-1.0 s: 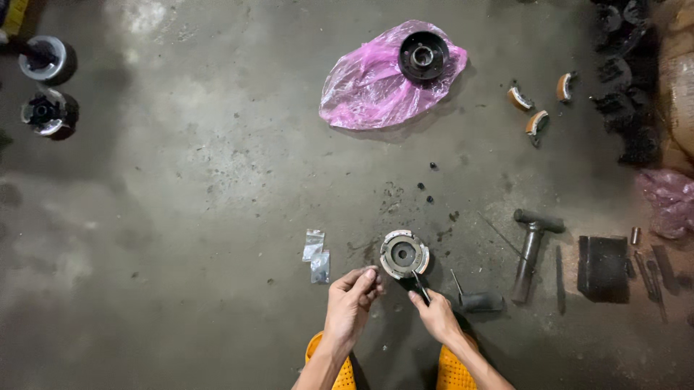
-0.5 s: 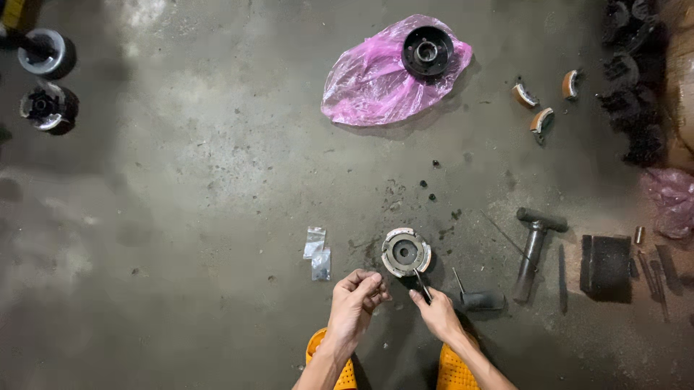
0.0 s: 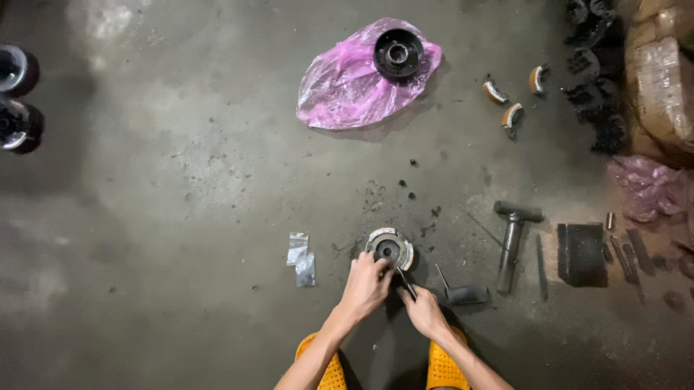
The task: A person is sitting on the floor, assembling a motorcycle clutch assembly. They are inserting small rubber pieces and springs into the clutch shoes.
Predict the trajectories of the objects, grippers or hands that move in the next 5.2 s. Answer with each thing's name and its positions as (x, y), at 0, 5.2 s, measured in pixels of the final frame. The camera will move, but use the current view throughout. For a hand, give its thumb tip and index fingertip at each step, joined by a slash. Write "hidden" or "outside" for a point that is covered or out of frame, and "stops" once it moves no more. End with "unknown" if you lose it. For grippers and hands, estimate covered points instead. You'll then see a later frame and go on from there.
dark metal pliers: (407, 285) (428, 267)
right hand: (401, 293)/(401, 299) (393, 264)/(390, 235)

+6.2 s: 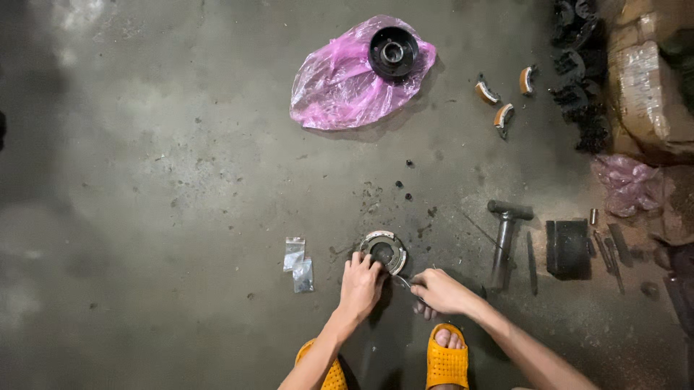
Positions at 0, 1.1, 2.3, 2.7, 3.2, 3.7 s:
dark metal pliers: (411, 288) (404, 296) (400, 284) (399, 283) (382, 275) (382, 272)
left hand: (381, 278)/(380, 275) (380, 287)/(387, 233) (337, 249)/(334, 246) (345, 255)/(346, 248) (361, 268)/(363, 269) (371, 272)/(368, 270)
right hand: (412, 292)/(412, 304) (402, 309)/(412, 324) (393, 293)/(395, 303) (396, 296)/(401, 309) (389, 286)/(392, 304) (384, 287)/(395, 298)

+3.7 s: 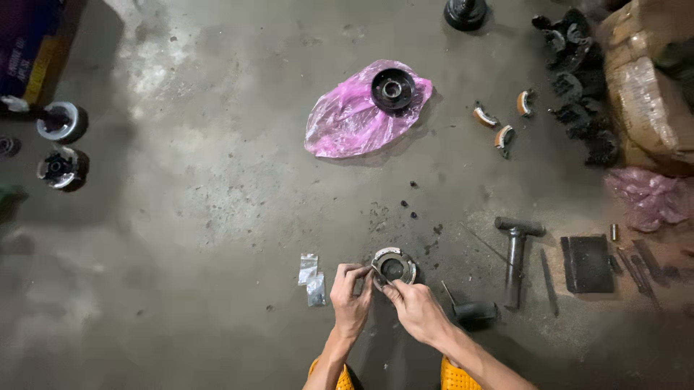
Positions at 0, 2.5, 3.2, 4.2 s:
dark metal pliers: (385, 281) (426, 294) (415, 296) (411, 299)
left hand: (371, 278)/(368, 276) (390, 272)/(369, 243) (402, 295)/(390, 250) (343, 252)/(337, 252)
right hand: (386, 295)/(398, 306) (427, 311)/(428, 309) (415, 309)/(425, 322) (404, 310)/(409, 320)

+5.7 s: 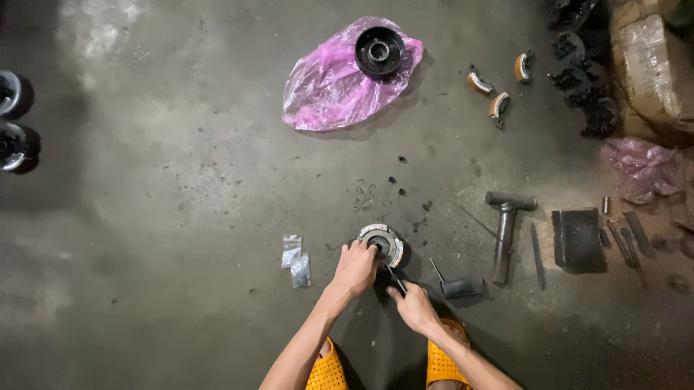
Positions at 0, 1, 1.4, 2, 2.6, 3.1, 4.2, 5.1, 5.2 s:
left hand: (373, 265)/(372, 263) (380, 281)/(371, 268) (378, 277)/(376, 272) (375, 271)/(372, 270) (379, 269)/(374, 267) (381, 281)/(377, 266) stops

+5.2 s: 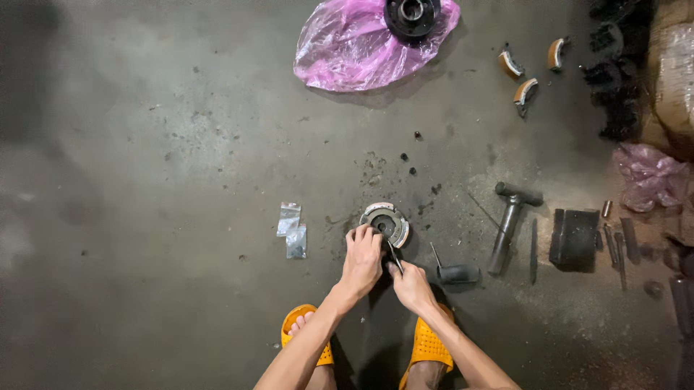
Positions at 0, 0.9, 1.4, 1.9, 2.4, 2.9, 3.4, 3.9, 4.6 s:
round metal clutch shoe assembly: (384, 225) (382, 219) (380, 217) (382, 219) (419, 201) (426, 194) (432, 204) (428, 201) (371, 239)
dark metal pliers: (396, 258) (414, 266) (435, 260) (409, 219) (491, 202) (543, 198) (550, 206) (543, 205) (402, 282)
left hand: (382, 259)/(379, 246) (380, 246)/(379, 241) (352, 221)/(353, 220) (373, 237)/(352, 234) (401, 202)/(391, 231) (392, 193)/(383, 236) (398, 207)/(391, 248) (398, 211)/(398, 248) (372, 262)/(368, 267)
right hand: (393, 268)/(393, 282) (408, 276)/(412, 273) (423, 268)/(420, 268) (408, 229)/(403, 225) (464, 214)/(461, 205) (499, 216)/(492, 192) (501, 223)/(498, 201) (497, 218)/(493, 202) (398, 293)/(396, 297)

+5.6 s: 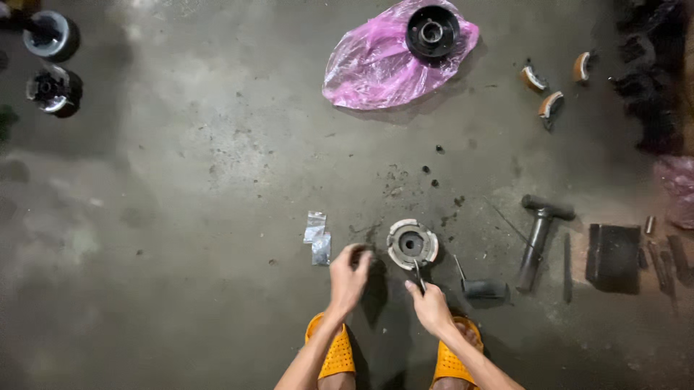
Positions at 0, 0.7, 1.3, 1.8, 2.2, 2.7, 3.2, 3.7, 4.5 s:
dark metal pliers: (419, 278) (413, 283) (406, 283) (406, 283) (408, 285) (409, 285) (426, 275) (454, 242) (463, 242)
left hand: (368, 257)/(369, 253) (350, 230)/(354, 223) (409, 265)/(402, 270) (403, 265)/(399, 266) (411, 281)/(407, 271) (396, 275)/(401, 273) (402, 274)/(400, 271) (399, 276)/(401, 273) (400, 281)/(399, 280)
right hand: (409, 288)/(416, 304) (403, 291)/(408, 303) (402, 294)/(402, 300) (398, 294)/(402, 299) (402, 296)/(404, 302) (406, 299)/(411, 310) (428, 286)/(422, 287) (450, 255)/(456, 244) (422, 269)/(426, 258)

